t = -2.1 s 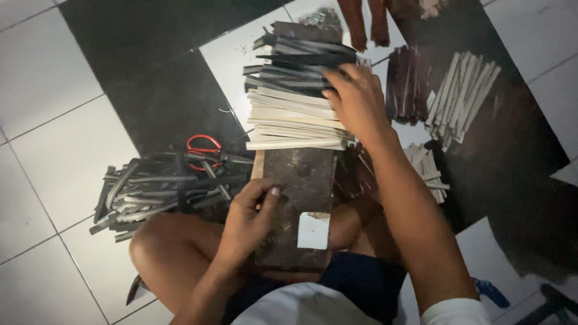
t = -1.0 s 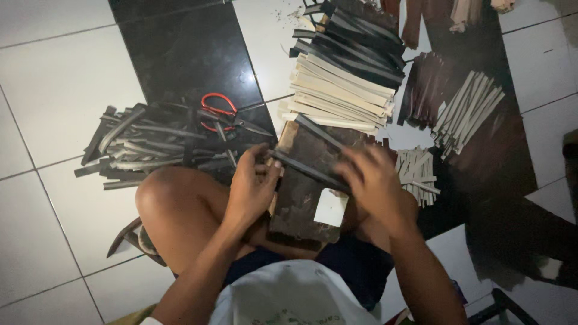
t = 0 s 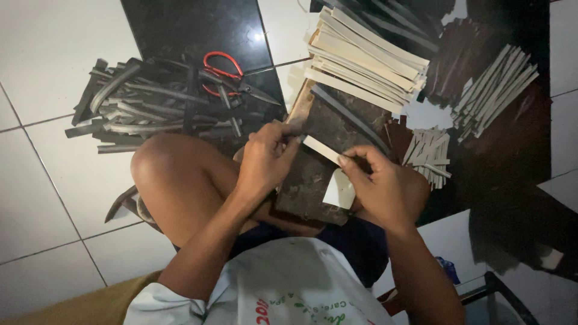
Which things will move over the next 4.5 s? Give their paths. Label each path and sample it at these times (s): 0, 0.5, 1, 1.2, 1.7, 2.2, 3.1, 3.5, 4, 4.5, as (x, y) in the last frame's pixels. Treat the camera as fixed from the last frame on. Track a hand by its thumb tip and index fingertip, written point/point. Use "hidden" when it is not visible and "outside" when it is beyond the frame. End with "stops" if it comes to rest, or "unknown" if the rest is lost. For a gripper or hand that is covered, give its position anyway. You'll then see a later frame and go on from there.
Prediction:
left hand: (298, 139)/(297, 128) (299, 135)/(296, 127) (305, 133)/(297, 130) (304, 132)/(297, 129) (303, 132)/(294, 133) (300, 141)/(306, 133) (299, 165)/(314, 139) (304, 161)/(317, 137) (309, 160)/(327, 136) (314, 170)/(332, 148)
right hand: (343, 160)/(345, 154) (335, 151)/(339, 149) (337, 153)/(339, 149) (341, 153)/(342, 150) (337, 154)/(338, 151) (334, 155)/(340, 149) (325, 148)/(336, 146) (348, 158)/(353, 155) stops

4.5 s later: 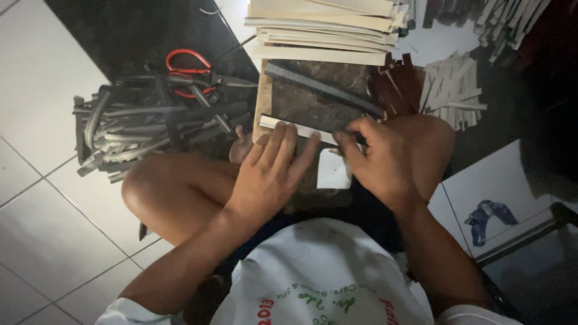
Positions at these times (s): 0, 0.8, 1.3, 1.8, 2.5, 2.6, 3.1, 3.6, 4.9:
cream strip: (316, 135) (297, 126) (300, 124) (301, 125) (301, 129) (301, 128) (312, 140) (342, 166) outside
left hand: (299, 161)/(311, 133) (299, 159)/(301, 126) (302, 156)/(312, 126) (320, 163)/(330, 128) (330, 168)/(350, 137) (331, 167)/(350, 137) (341, 199)/(342, 179) (380, 235)/(375, 232) (310, 142)/(313, 125)
right hand: (338, 135)/(346, 132) (339, 138)/(348, 132) (346, 135)/(354, 129) (359, 142)/(364, 134) (359, 145)/(364, 136) (357, 144)/(362, 134) (371, 167)/(368, 156) (392, 238)/(382, 228) (461, 51)/(459, 46)

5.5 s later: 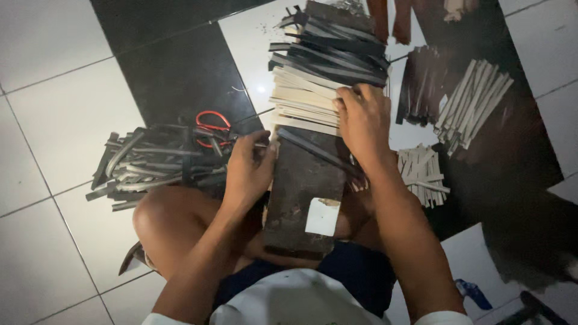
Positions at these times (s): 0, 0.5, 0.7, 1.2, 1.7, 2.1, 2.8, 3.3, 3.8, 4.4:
cream strip: hidden (379, 135) (412, 180) (309, 209) (297, 192) (294, 193) (300, 201) (300, 201) (287, 191) (294, 196)
dark gray strip: (318, 153) (325, 157) (317, 206) (289, 189) (276, 173) hidden hidden hidden hidden hidden
left hand: (275, 145)/(266, 133) (285, 148)/(276, 139) (307, 213)/(310, 201) (278, 194)/(272, 175) (265, 178)/(265, 169) (274, 176)/(268, 169) (272, 194)/(280, 186) (274, 209)/(282, 186) (269, 205)/(277, 183) (275, 210)/(284, 189)
right hand: (336, 102)/(339, 91) (375, 177)/(384, 162) (406, 202)/(407, 192) (327, 223)/(324, 215) (309, 203)/(311, 200) (306, 201)/(307, 198) (310, 209)/(316, 207) (310, 207)/(318, 208) (295, 195)/(305, 195) (318, 212)/(327, 210)

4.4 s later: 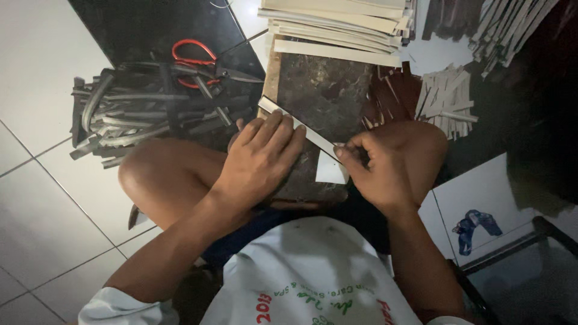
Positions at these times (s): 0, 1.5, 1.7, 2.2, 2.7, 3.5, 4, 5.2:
cream strip: (310, 135) (308, 137) (309, 139) (318, 144) (349, 172) outside hidden hidden
left hand: (288, 152)/(298, 127) (330, 182)/(345, 157) (331, 182)/(345, 158) (335, 195)/(338, 176) (352, 183)/(347, 186) (319, 113)/(322, 116) (272, 83)/(279, 79) (255, 84)/(254, 71)
right hand: (338, 151)/(348, 148) (358, 170)/(361, 165) (361, 166)/(362, 161) (360, 181)/(360, 179) (372, 225)/(363, 219) (465, 68)/(464, 63) outside outside

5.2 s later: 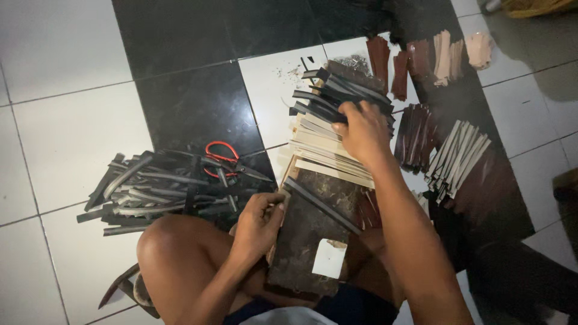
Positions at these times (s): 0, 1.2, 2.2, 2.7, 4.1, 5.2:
cream strip: hidden hidden hidden hidden (323, 247) (303, 246)
dark gray strip: (322, 206) (322, 206) (322, 206) (322, 206) (310, 253) hidden
bunch of dark gray strips: (350, 88) (337, 84) (363, 66) (317, 190) (330, 198) (330, 198)
left hand: (281, 207)/(281, 197) (279, 208)/(280, 203) (279, 213)/(280, 207) (286, 195)/(277, 180) (281, 248)/(280, 235) (282, 240)/(278, 231)
right hand: (336, 127)/(343, 110) (349, 100)/(355, 78) (374, 86)/(383, 76) (330, 194)/(332, 177) (341, 256)/(337, 245) (316, 251)/(316, 244)

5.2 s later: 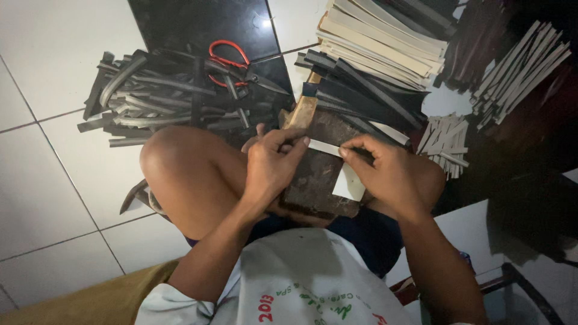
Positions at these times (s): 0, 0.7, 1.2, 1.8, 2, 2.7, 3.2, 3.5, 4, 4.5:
cream strip: (329, 149) (345, 154) (349, 155) (356, 158) (356, 158) (337, 157) stops
left hand: (306, 141)/(302, 131) (304, 155)/(318, 144) (321, 174)/(332, 149) (332, 180)/(347, 154) (335, 177)/(348, 153) (320, 182)/(332, 153) (328, 181)/(345, 155) (338, 185)/(354, 157) (356, 186)/(372, 162) (368, 192)/(385, 164)
right hand: (344, 154)/(344, 148) (361, 158)/(366, 158) (361, 157)/(368, 156) (368, 160)/(375, 159) (369, 162)/(377, 161) (351, 160)/(362, 155) (372, 161)/(379, 162) (370, 162)/(379, 158) (381, 166)/(382, 161) (391, 168)/(390, 163)

